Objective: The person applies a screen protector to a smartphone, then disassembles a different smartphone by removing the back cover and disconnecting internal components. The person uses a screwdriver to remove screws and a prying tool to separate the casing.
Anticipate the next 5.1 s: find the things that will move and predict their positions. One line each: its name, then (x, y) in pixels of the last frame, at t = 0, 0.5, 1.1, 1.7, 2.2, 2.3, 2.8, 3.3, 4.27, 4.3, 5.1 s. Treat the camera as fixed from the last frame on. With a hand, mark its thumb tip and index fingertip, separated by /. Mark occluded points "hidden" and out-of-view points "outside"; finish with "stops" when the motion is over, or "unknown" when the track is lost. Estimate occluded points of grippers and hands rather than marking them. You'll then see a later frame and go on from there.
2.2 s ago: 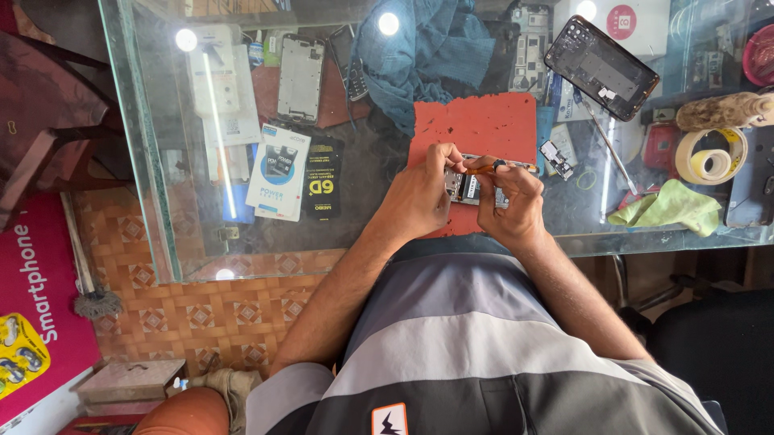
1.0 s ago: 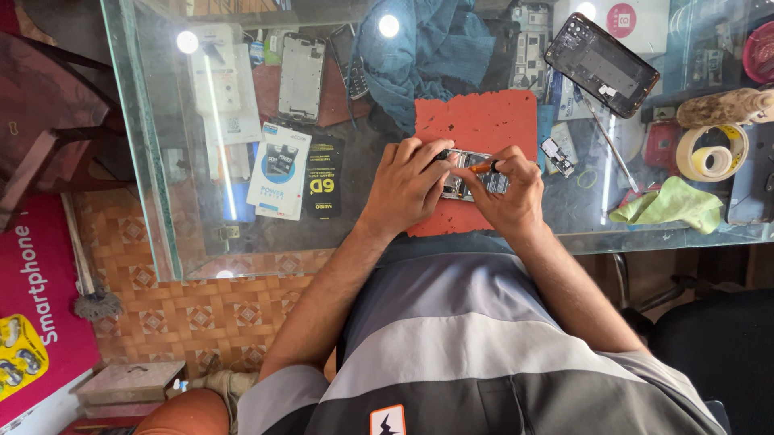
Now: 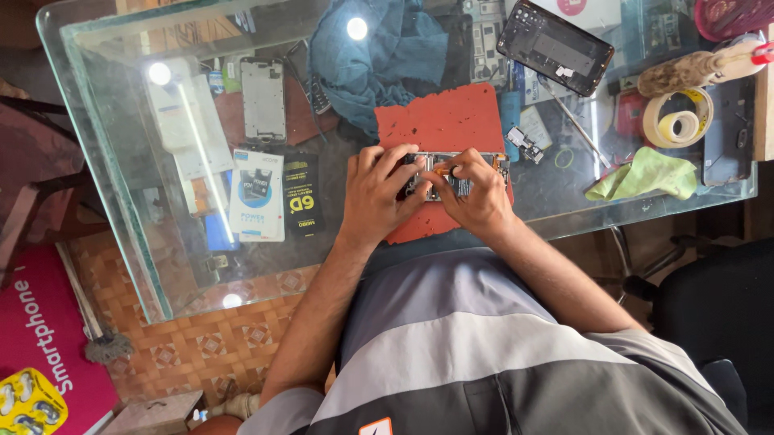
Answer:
orange precision screwdriver: (444, 170) (439, 175) (543, 142) (455, 192) (450, 193) (444, 190) (414, 167) (415, 174) (401, 176) (403, 180) (414, 183)
left hand: (429, 185)/(419, 162) (418, 152)/(419, 144) (429, 132)/(427, 129) (411, 190)/(382, 177) (411, 190)/(379, 176) (412, 185)/(382, 173) (394, 185)/(388, 159) (389, 180)/(383, 156) (369, 179)/(354, 140) (368, 181)/(352, 142) (407, 174)/(391, 156)
right hand: (429, 179)/(457, 165) (432, 180)/(452, 171) (521, 143)/(580, 139) (438, 194)/(490, 193) (434, 197)/(480, 195) (432, 193)/(466, 191) (423, 174)/(432, 164) (408, 182)/(430, 168) (400, 198)/(404, 182) (401, 201)/(406, 186) (407, 192)/(418, 187)

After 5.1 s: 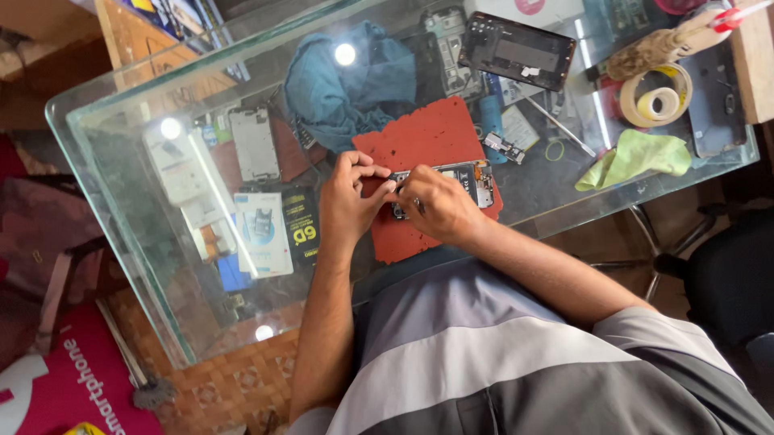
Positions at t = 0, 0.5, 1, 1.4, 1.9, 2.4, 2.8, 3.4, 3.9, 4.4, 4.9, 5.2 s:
orange precision screwdriver: (400, 190) (585, 46) (529, 49) (433, 165) (426, 154) (449, 176) (437, 174) (408, 151) (404, 146) (409, 143) (401, 143) (407, 147)
left hand: (394, 182)/(375, 166) (391, 182)/(374, 161) (389, 176)/(376, 164) (415, 183)/(410, 175) (414, 186)/(408, 178) (407, 183)/(402, 177) (407, 181)/(403, 177) (380, 183)/(393, 157) (378, 183)/(394, 156) (384, 176)/(388, 149) (397, 163)/(389, 157) (398, 164)/(389, 162)
right hand: (396, 199)/(405, 194) (564, 53)/(565, 49) (529, 56)/(541, 51) (426, 172)/(439, 167) (434, 164)/(436, 162) (442, 179)/(480, 171) (432, 179)/(465, 174) (414, 152)/(418, 150) (411, 148)/(414, 144) (403, 152)/(419, 132) (396, 151)/(411, 128) (395, 158)/(411, 134)

